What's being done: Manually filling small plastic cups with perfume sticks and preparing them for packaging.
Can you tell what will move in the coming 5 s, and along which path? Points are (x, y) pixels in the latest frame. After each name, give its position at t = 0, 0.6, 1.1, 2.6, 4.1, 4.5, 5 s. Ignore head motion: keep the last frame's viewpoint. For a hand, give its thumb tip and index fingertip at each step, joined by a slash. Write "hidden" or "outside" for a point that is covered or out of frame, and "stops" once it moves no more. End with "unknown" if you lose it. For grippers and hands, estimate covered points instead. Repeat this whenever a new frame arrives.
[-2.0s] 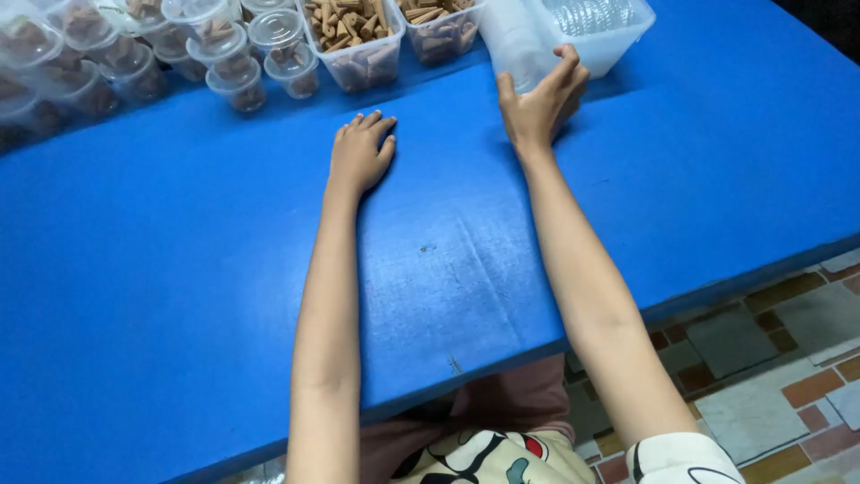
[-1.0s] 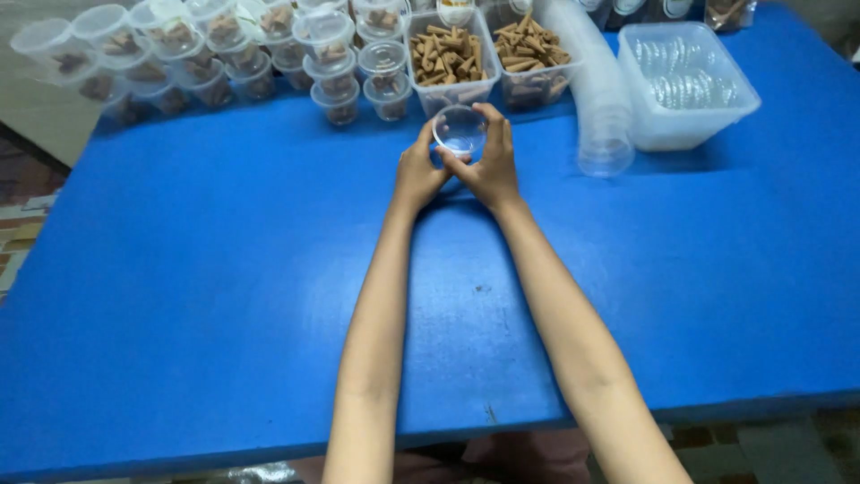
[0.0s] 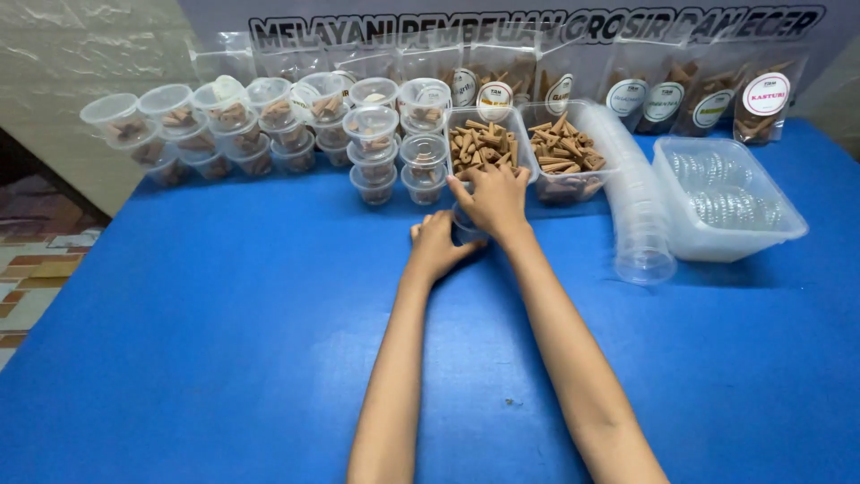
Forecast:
brown incense cone: hidden (480, 155) (475, 213) hidden (473, 228) stops
right hand: (446, 178)/(462, 182) (470, 157)/(470, 149) (486, 213)/(482, 214) (460, 185)/(472, 185) (440, 186)/(480, 176) (488, 161)/(491, 154) (563, 107)/(569, 100)

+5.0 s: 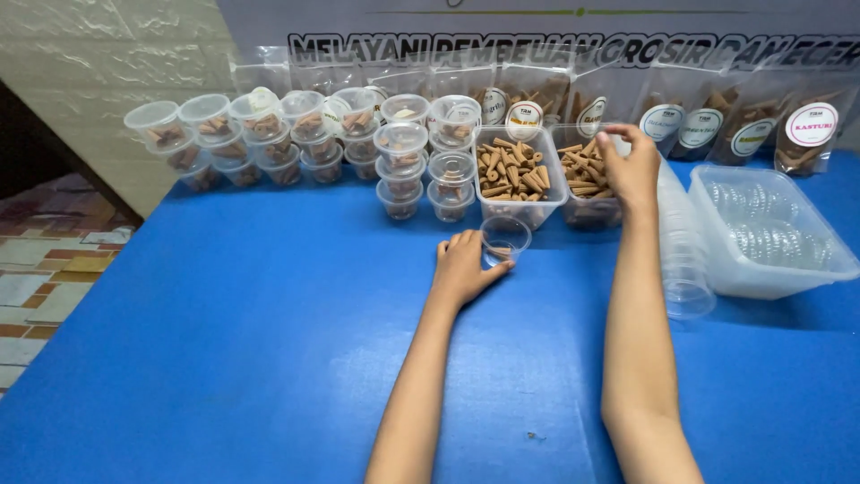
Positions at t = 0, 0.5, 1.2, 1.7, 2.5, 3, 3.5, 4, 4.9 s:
brown incense cone: hidden (518, 182) (504, 201) (494, 232) (508, 237) (508, 237) (508, 237) (508, 237) hidden
brown incense cone: hidden hidden hidden hidden hidden hidden hidden (510, 186) (504, 224)
right hand: (598, 131)/(605, 125) (517, 183)/(536, 193) (518, 196)/(511, 191) (501, 231)/(498, 223) (510, 192)/(516, 198) (519, 186)/(526, 197) (522, 194)/(524, 190) (500, 176)/(524, 202) (504, 226)/(509, 212)

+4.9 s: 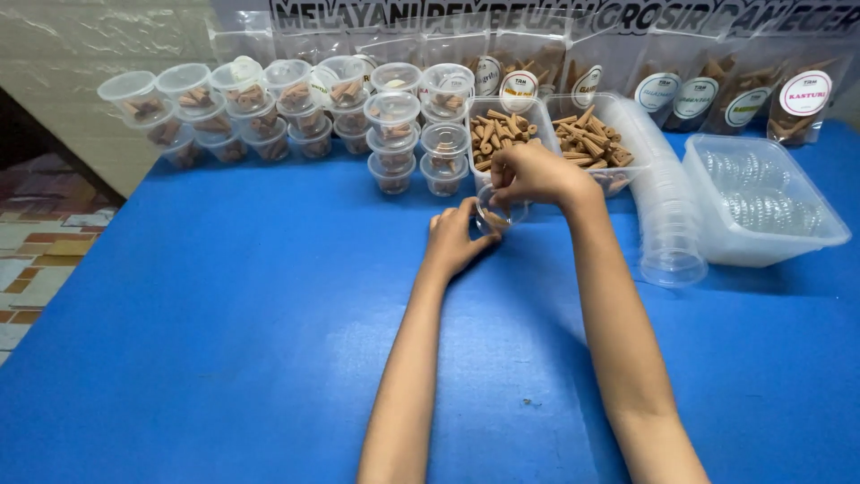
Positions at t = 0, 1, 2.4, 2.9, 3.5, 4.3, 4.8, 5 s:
small clear plastic cup: (499, 214) (492, 209) (566, 213) (557, 207) (547, 206) (530, 223) stops
clear round plastic lid: hidden hidden hidden hidden (712, 110) (507, 196) (513, 199) (516, 200)
left hand: (498, 240)/(480, 206) (499, 237)/(479, 206) (547, 237)/(521, 209) (541, 234)/(517, 207) (529, 233)/(509, 207) (498, 196)/(489, 179) (500, 189)/(499, 191) (507, 185)/(503, 174)
right hand: (494, 202)/(499, 187) (502, 160)/(508, 170) (701, 123)/(698, 120) (690, 160)/(694, 157) (690, 116)/(686, 103) (520, 183)/(519, 179) stops

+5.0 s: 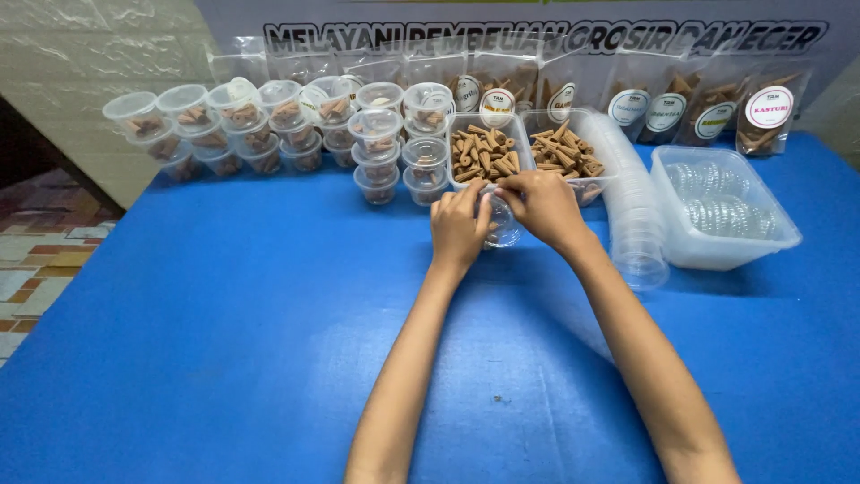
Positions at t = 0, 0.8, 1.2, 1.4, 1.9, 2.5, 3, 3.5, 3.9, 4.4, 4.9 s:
clear round plastic lid: (497, 210) (506, 208) (507, 207) (504, 199) (505, 199) (507, 198) (506, 193) stops
left hand: (488, 196)/(485, 186) (497, 193)/(499, 177) (497, 193)/(500, 175) (489, 184)/(491, 173) (492, 188)/(500, 171) (498, 194)/(507, 176) (497, 180)/(495, 171) (485, 178)/(494, 162) (485, 174)/(486, 157) (493, 182)/(493, 162) (487, 180)/(492, 162)
right hand: (501, 193)/(500, 193) (505, 192)/(508, 197) (505, 192)/(509, 199) (511, 181)/(517, 194) (518, 188)/(516, 196) (511, 194)/(510, 199) (520, 184)/(509, 181) (524, 181)/(524, 193) (523, 179)/(527, 193) (524, 188)/(515, 191) (523, 189)/(521, 201)

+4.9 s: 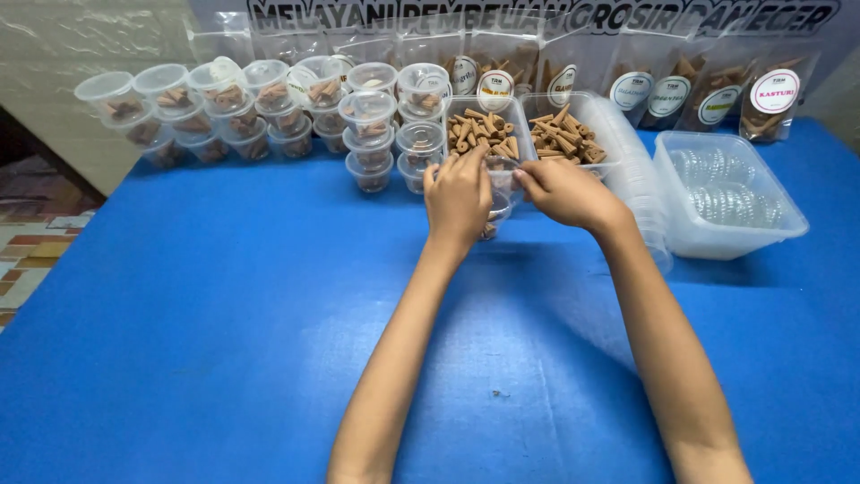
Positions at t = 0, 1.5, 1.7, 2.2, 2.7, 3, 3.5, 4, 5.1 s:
small clear plastic cup: (494, 219) (494, 219) (494, 219) (487, 217) (486, 215) (482, 219) (480, 218) (472, 222) (439, 199)
clear round plastic lid: (501, 176) (484, 203) (489, 203) (489, 203) (489, 200) (484, 206) (485, 204) (477, 207) (442, 189)
left hand: (483, 166)/(487, 147) (463, 219)/(465, 195) (467, 218)/(469, 194) (479, 217)/(473, 196) (484, 213)/(477, 192) (459, 200)/(454, 182) (474, 211)/(473, 190) (479, 213)/(472, 187) (452, 222)/(417, 175)
right hand: (519, 175)/(518, 188) (510, 191)/(492, 187) (516, 190)/(495, 183) (500, 200)/(500, 191) (503, 210)/(498, 193) (504, 213)/(493, 204) (490, 218)/(475, 208) (483, 216)/(471, 203) (448, 214)/(447, 193)

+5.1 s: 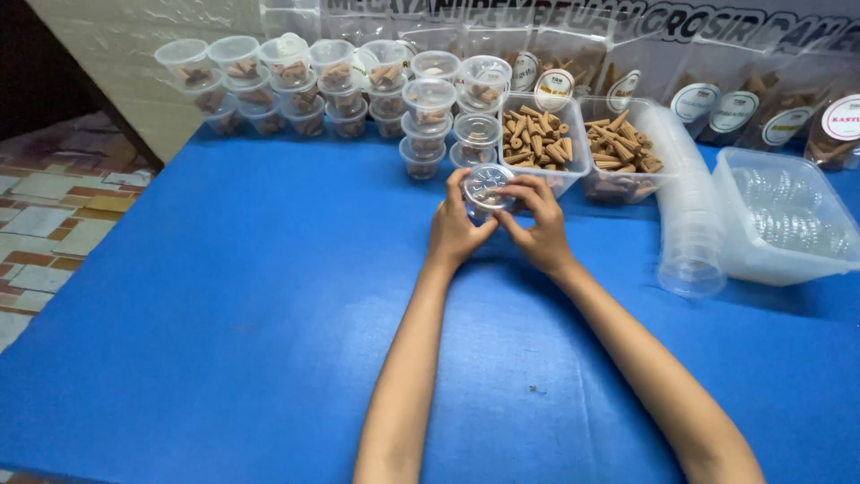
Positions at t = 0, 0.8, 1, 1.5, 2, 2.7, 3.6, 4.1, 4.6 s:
small clear plastic cup: (488, 194) (482, 116) stops
clear round plastic lid: (488, 184) (484, 104) stops
small clear plastic cup: hidden hidden hidden hidden (691, 270) (691, 270) (695, 308) (654, 282) (537, 240)
left hand: (497, 218)/(468, 168) (505, 203)/(487, 149) (499, 200)/(483, 150) (516, 212)/(516, 177) (519, 233)/(515, 217) (654, 312)/(652, 257) (661, 314)/(672, 270) (648, 311)/(641, 256) (549, 262)/(522, 221)
right hand: (495, 209)/(498, 189) (493, 125)/(495, 108) (496, 129)/(490, 108) (503, 188)/(490, 175) (520, 232)/(513, 215) (706, 315)/(745, 288) (733, 302)/(743, 301) (691, 278)/(689, 269) (552, 235)/(557, 218)

